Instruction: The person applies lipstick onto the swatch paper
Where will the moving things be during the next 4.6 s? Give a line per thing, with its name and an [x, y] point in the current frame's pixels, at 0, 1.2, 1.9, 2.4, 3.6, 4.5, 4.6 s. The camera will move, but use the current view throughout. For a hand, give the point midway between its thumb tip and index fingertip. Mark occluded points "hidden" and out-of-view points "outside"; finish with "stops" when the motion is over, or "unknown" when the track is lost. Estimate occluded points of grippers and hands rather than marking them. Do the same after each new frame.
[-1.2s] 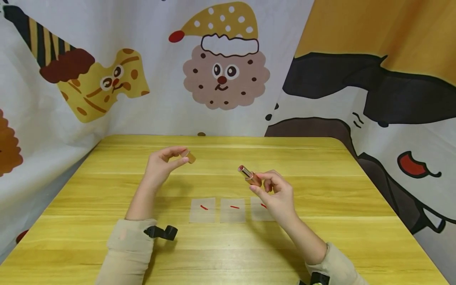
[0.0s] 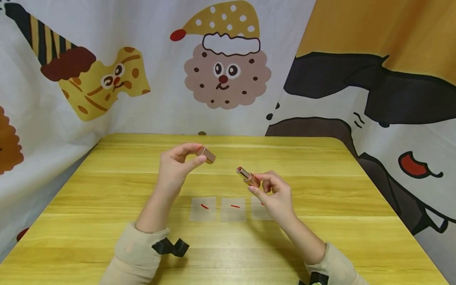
rose-gold lipstick cap: [207, 155] [230, 166] [233, 168] [234, 169] [244, 173] [263, 176] [267, 176]
rose-gold tube of red lipstick: [249, 177] [248, 179] [248, 181] [248, 181] [254, 181] [267, 185] [271, 185]
left hand: [205, 152] [227, 164] [231, 167] [233, 169] [242, 172] [262, 174] [268, 175]
right hand: [253, 184] [250, 185] [250, 186] [250, 186] [254, 184] [267, 188] [272, 189]

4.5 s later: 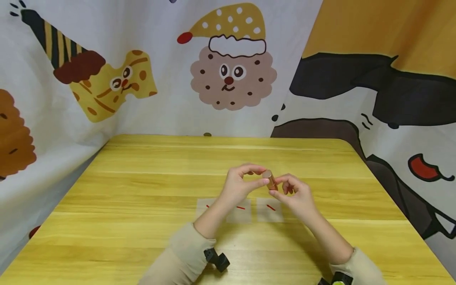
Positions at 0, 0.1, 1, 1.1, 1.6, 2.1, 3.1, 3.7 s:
rose-gold lipstick cap: [269, 177] [273, 178] [287, 183] [288, 183] [292, 183] stops
rose-gold tube of red lipstick: [273, 186] [276, 186] [287, 191] [288, 191] [290, 192] [290, 193] hidden hidden
left hand: [268, 176] [273, 176] [291, 181] [291, 181] [295, 182] stops
right hand: [273, 190] [278, 191] [289, 194] [289, 194] [292, 196] [291, 198] [290, 199] [293, 201]

